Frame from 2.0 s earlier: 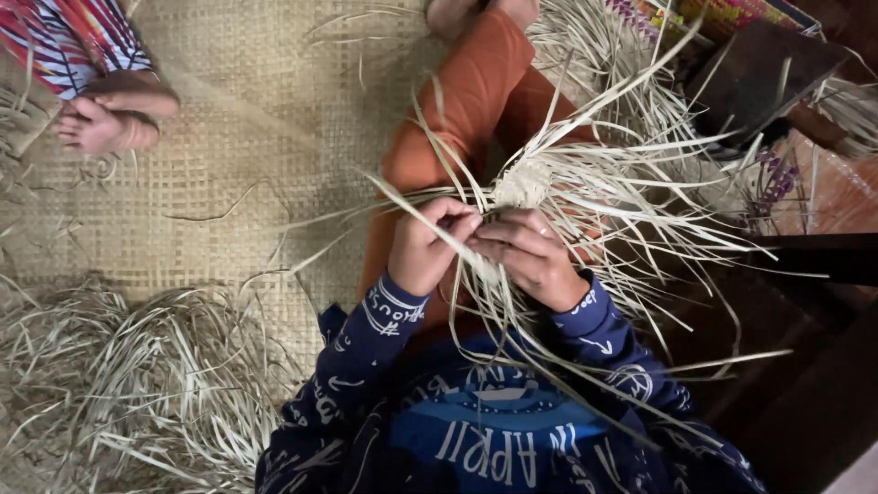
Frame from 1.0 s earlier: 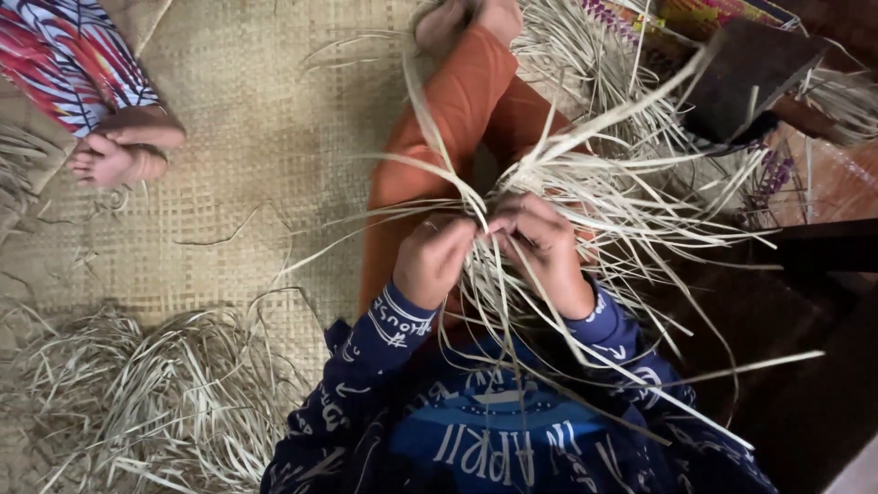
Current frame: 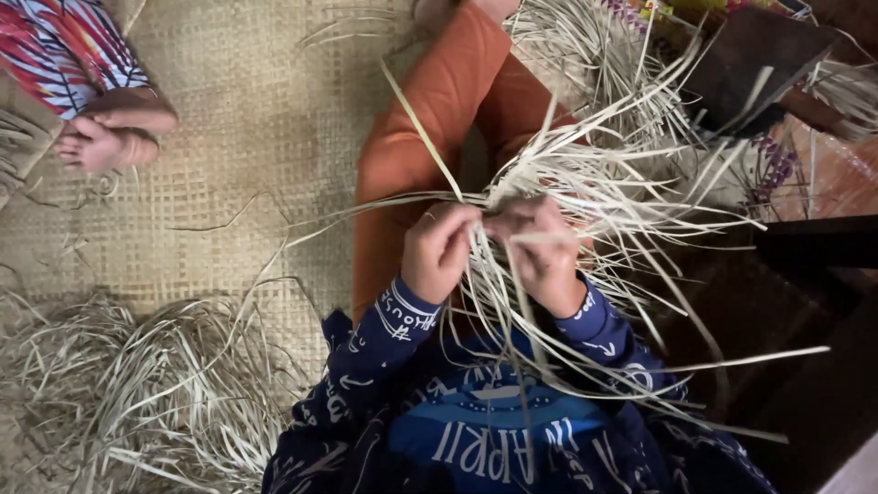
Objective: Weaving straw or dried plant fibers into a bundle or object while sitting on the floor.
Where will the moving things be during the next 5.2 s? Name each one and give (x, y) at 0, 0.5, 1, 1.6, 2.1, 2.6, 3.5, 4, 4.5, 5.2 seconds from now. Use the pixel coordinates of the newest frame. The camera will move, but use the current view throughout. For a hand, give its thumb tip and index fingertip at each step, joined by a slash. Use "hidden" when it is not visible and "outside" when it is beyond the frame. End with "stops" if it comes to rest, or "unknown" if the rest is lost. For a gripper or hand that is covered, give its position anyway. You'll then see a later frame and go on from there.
partly woven straw piece with loose strands: (510, 206) (506, 208) (508, 209) (499, 208) (510, 202) (515, 210) (513, 201) (500, 202) (507, 196) (493, 203)
left hand: (466, 226)/(482, 219) (482, 226)/(475, 224) (486, 222)/(476, 219) (478, 206)/(472, 217) (485, 214)/(493, 201) (498, 224)/(505, 229) (484, 200)/(477, 197) (405, 77)/(377, 73) (468, 207)/(474, 200) (460, 212)/(453, 212)
right hand: (491, 226)/(486, 224) (495, 225)/(487, 225) (479, 209)/(476, 197) (510, 210)/(525, 193) (502, 217)/(516, 198) (506, 216)/(498, 209) (497, 226)/(496, 223) (470, 229)/(470, 214) (469, 220)/(479, 211) (492, 227)/(482, 216)

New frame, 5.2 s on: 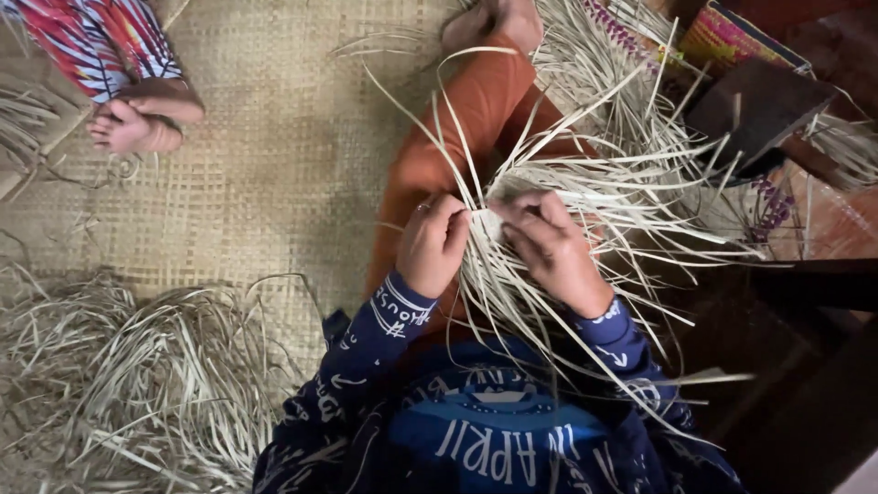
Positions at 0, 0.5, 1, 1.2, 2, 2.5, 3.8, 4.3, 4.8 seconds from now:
left hand: (472, 213)/(464, 212) (475, 228)/(471, 222) (476, 227)/(482, 223) (472, 221)/(473, 219) (471, 227)/(480, 232) (474, 233)/(473, 212) (483, 234)/(485, 228) (475, 232)/(482, 226) (490, 244)/(484, 238)
right hand: (503, 228)/(495, 217) (486, 230)/(491, 232) (481, 227)/(483, 215) (490, 235)/(480, 231) (490, 234)/(487, 238) (493, 236)/(482, 238) (492, 237)/(497, 244) (485, 245)/(484, 241) (491, 230)/(488, 227)

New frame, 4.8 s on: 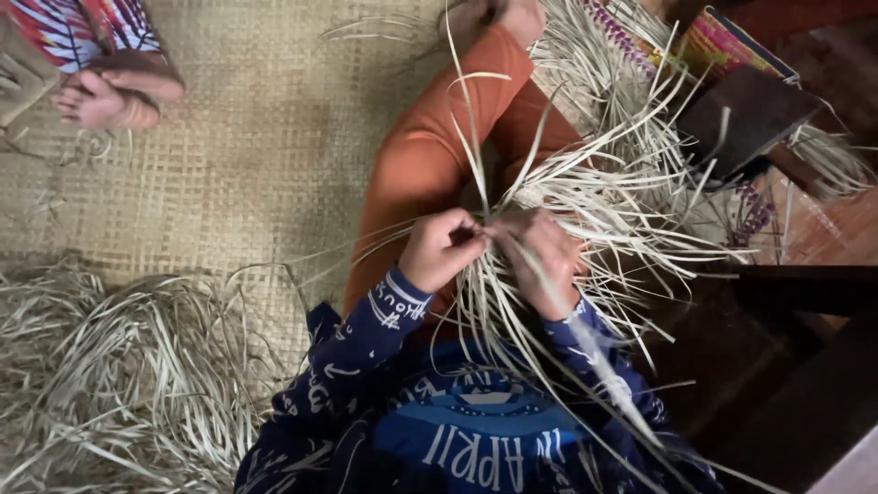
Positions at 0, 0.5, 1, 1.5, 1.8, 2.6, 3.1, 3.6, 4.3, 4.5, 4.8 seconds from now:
partly woven straw piece with loose strands: (516, 217) (514, 208) (521, 209) (514, 201) (506, 204) (509, 210) (506, 203) (499, 209) (502, 191) (505, 184) (500, 182)
left hand: (487, 242)/(481, 235) (476, 222)/(479, 228) (488, 232)/(485, 224) (471, 206)/(477, 204) (485, 208)/(480, 204) (499, 214)/(485, 202) (483, 211)/(483, 206) (468, 210)/(478, 203) (468, 197)/(484, 181) (469, 191)/(481, 168) (460, 142)/(460, 142)
right hand: (494, 229)/(490, 226) (498, 242)/(497, 234) (501, 224)/(494, 221) (482, 259)/(485, 251) (732, 226)/(718, 204) (514, 225)/(503, 202) (496, 205)/(493, 194) (524, 181)/(513, 184) (476, 212)/(494, 221) (471, 212)/(477, 214) (463, 218)/(451, 204)

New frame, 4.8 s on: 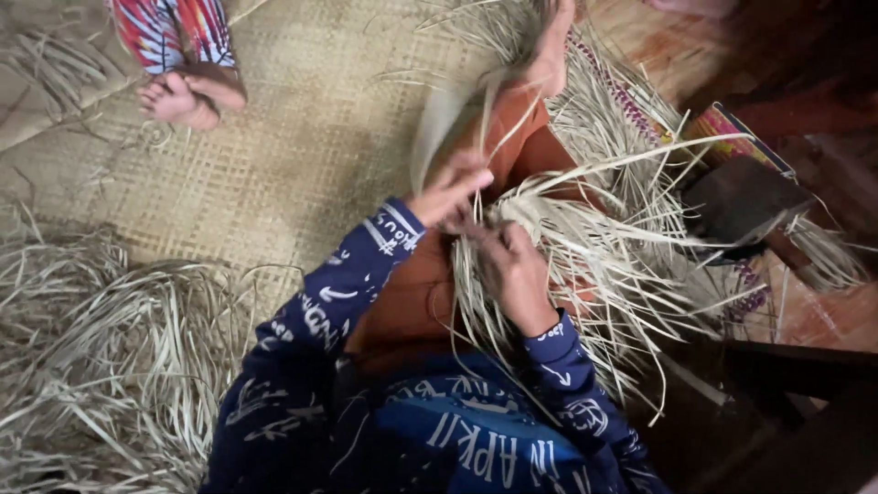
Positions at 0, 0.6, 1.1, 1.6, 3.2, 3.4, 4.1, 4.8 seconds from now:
partly woven straw piece with loose strands: (510, 220) (514, 227) (513, 226) (510, 229) (452, 246) (476, 228) (443, 239) (439, 241)
left hand: (478, 184)/(477, 187) (478, 215)/(476, 214) (486, 213)/(485, 211) (455, 219)/(447, 221) (440, 261)/(440, 251) (448, 255)/(452, 247) (427, 260)/(428, 263) (414, 258)/(418, 251)
right hand: (477, 245)/(468, 232) (491, 259)/(501, 251) (484, 257)/(498, 247) (489, 261)/(500, 238) (541, 216)/(527, 168) (468, 270)/(477, 247) (439, 264)/(444, 257) (425, 263)/(423, 262)

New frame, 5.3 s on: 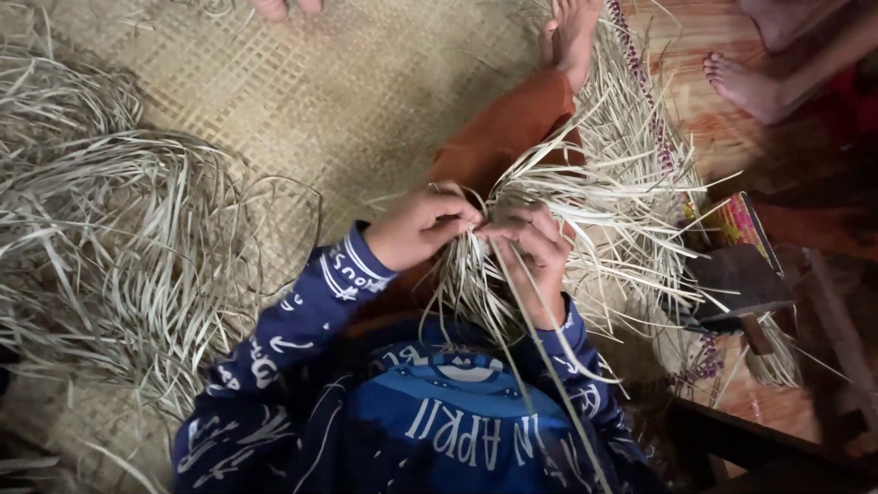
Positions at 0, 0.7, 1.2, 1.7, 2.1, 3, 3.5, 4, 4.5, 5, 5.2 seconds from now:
partly woven straw piece with loose strands: (499, 220) (493, 223) (501, 222) (501, 225) (507, 230) (500, 225) (499, 225) (503, 231) (501, 227) (507, 227) (518, 227)
left hand: (469, 224)/(474, 224) (472, 233)/(472, 221) (470, 234)/(476, 229) (472, 224)/(475, 224) (491, 228)/(478, 230) (479, 239)/(476, 245) (488, 238)/(479, 231) (490, 223)/(487, 221) (485, 209)/(483, 207) (461, 120)/(470, 194) (428, 147)/(394, 177)
right hand: (486, 229)/(481, 228) (475, 240)/(479, 237) (481, 231)/(484, 221) (480, 251)/(483, 250) (503, 213)/(507, 202) (483, 277)/(473, 267) (513, 169)/(551, 107) (489, 220)/(475, 204) (514, 215)/(524, 208) (435, 292)/(437, 261) (469, 308)/(458, 300)

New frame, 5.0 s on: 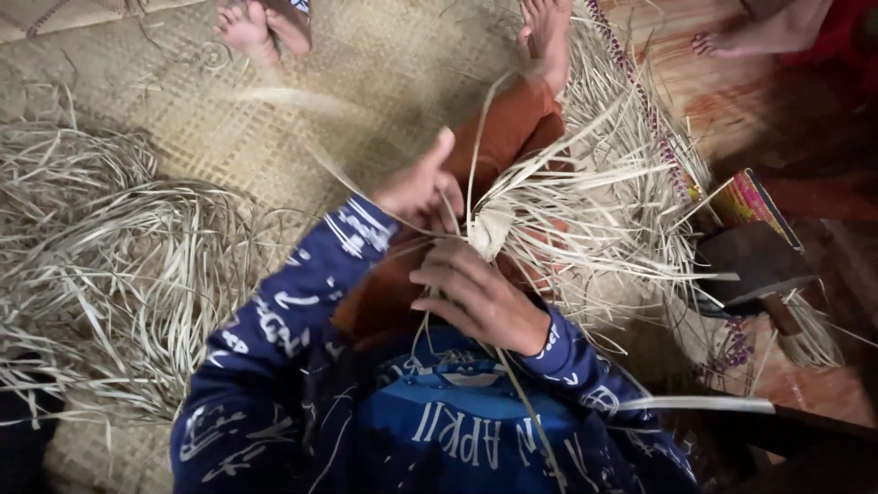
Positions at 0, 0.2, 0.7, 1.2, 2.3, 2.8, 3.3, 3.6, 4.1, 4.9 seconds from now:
partly woven straw piece with loose strands: (490, 231) (499, 229) (515, 233) (481, 232) (486, 231) (490, 240) (488, 240) (485, 237) (487, 235) (493, 240)
left hand: (440, 134)/(458, 203) (409, 163)/(383, 195) (493, 273)/(496, 247) (453, 244)/(447, 239) (453, 245)/(456, 245) (469, 243)/(468, 251) (466, 229)/(440, 239) (469, 242)/(470, 239) (462, 244)/(467, 240) (478, 241)/(469, 239)
right hand: (419, 298)/(415, 267) (451, 309)/(440, 303) (582, 405)/(541, 391) (510, 342)/(497, 319) (471, 266)/(463, 259) (477, 244)/(475, 234) (475, 250)/(473, 251) (475, 250)/(473, 253) (471, 264)/(465, 260) (483, 217)/(491, 216)

